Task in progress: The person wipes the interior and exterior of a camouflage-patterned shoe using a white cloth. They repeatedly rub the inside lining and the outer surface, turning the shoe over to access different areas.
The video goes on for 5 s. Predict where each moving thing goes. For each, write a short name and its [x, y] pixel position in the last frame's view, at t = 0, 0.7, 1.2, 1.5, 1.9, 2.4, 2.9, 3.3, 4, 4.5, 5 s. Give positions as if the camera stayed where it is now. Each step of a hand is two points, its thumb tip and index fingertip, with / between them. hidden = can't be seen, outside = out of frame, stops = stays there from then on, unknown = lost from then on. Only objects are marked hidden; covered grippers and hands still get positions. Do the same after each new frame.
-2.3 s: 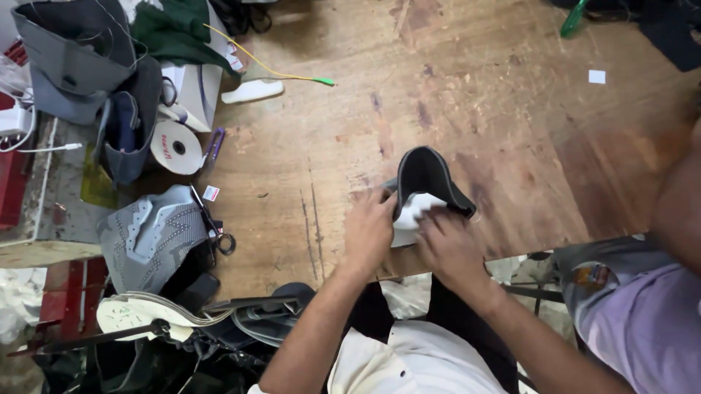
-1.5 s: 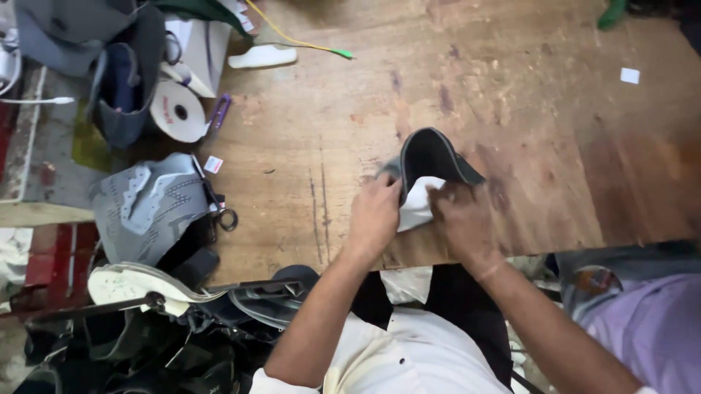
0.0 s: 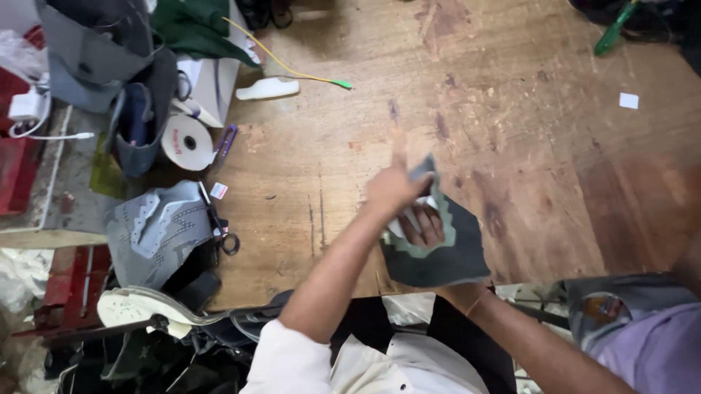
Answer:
dark green camouflage shoe upper: [438, 239] [439, 240] [413, 214] [417, 202] [387, 182] [387, 162] [397, 173] [396, 188] [386, 179] [384, 166] [391, 168]
white cloth: [407, 219] [408, 217] [392, 208] [396, 192] [376, 190] hidden hidden hidden hidden [403, 200] [417, 196]
left hand: [429, 173]/[405, 164] [411, 185]/[406, 181] [342, 209]/[325, 194] [444, 265]/[445, 255] [381, 212]/[378, 200] [411, 169]/[409, 168] [411, 189]/[409, 185] [382, 217]/[377, 206] [396, 199]/[395, 197] [393, 176]/[398, 171] [402, 190]/[399, 186]
right hand: [408, 245]/[405, 213] [401, 252]/[397, 212] [399, 241]/[390, 207] [400, 230]/[396, 210] [394, 228]/[397, 206] [390, 229]/[398, 211] [389, 227]/[394, 199] [393, 227]/[404, 218] [388, 230]/[399, 214] [400, 240]/[405, 224] [382, 248]/[397, 212]

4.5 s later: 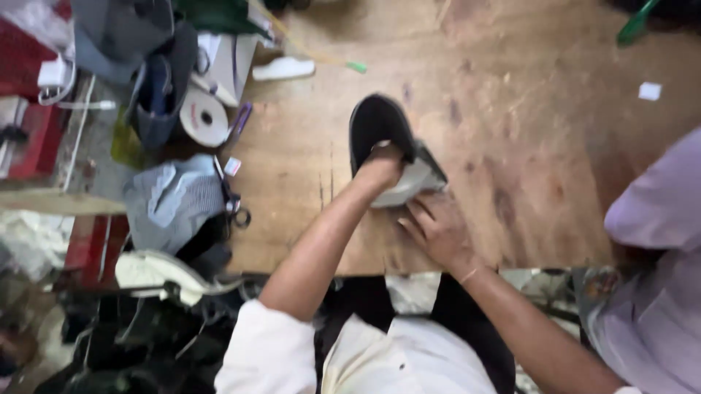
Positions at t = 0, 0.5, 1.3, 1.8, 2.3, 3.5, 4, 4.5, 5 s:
dark green camouflage shoe upper: [390, 148] [396, 150] [396, 151] [390, 152] [399, 157] [390, 146] [405, 181] [392, 184] [385, 181]
white cloth: [407, 184] [421, 178] [409, 169] [411, 181] hidden [401, 153] hidden hidden hidden
left hand: [399, 160]/[403, 156] [407, 173]/[404, 170] [407, 168]/[401, 171] [401, 167]/[394, 168] [401, 169]/[396, 167] [395, 201]/[391, 195] [410, 214]/[406, 176] [403, 220]/[391, 172] [390, 212]/[380, 170]
right hand: [403, 217]/[408, 203] [385, 226]/[401, 192] [390, 221]/[404, 188] [392, 223]/[403, 186] [382, 219]/[400, 188] [381, 167]/[404, 138] [443, 191]/[451, 189] [395, 177]/[395, 167] [382, 178]/[369, 155]

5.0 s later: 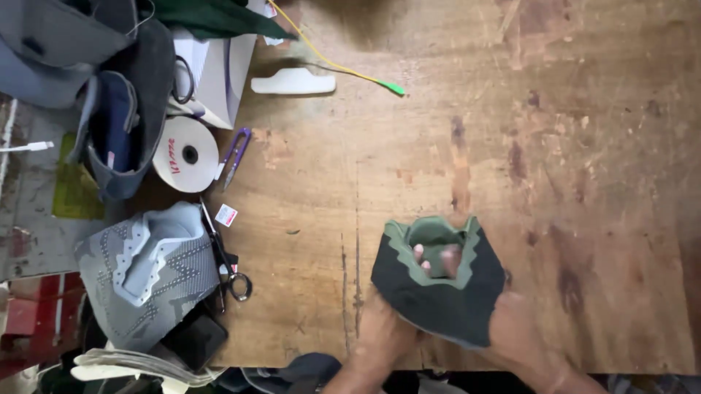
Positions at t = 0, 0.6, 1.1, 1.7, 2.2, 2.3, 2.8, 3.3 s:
dark green camouflage shoe upper: [438, 282] [438, 266] [426, 239] [434, 219] [432, 215] [432, 229] [452, 232] [479, 229]
white cloth: hidden hidden hidden [450, 266] [437, 251] [443, 266] [443, 266] hidden
left hand: [437, 318]/[432, 266] [456, 299]/[462, 274] [444, 264]/[434, 238] [420, 218]/[415, 206] [428, 217]/[413, 214] [430, 218]/[416, 211] [438, 261]/[438, 248] [460, 304]/[441, 275]
right hand: [433, 277]/[418, 245] [492, 295]/[511, 255] [472, 388]/[477, 371] [441, 295]/[455, 253] [439, 289]/[439, 244] [443, 309]/[444, 275] [460, 281]/[455, 253] [480, 247]/[470, 231]

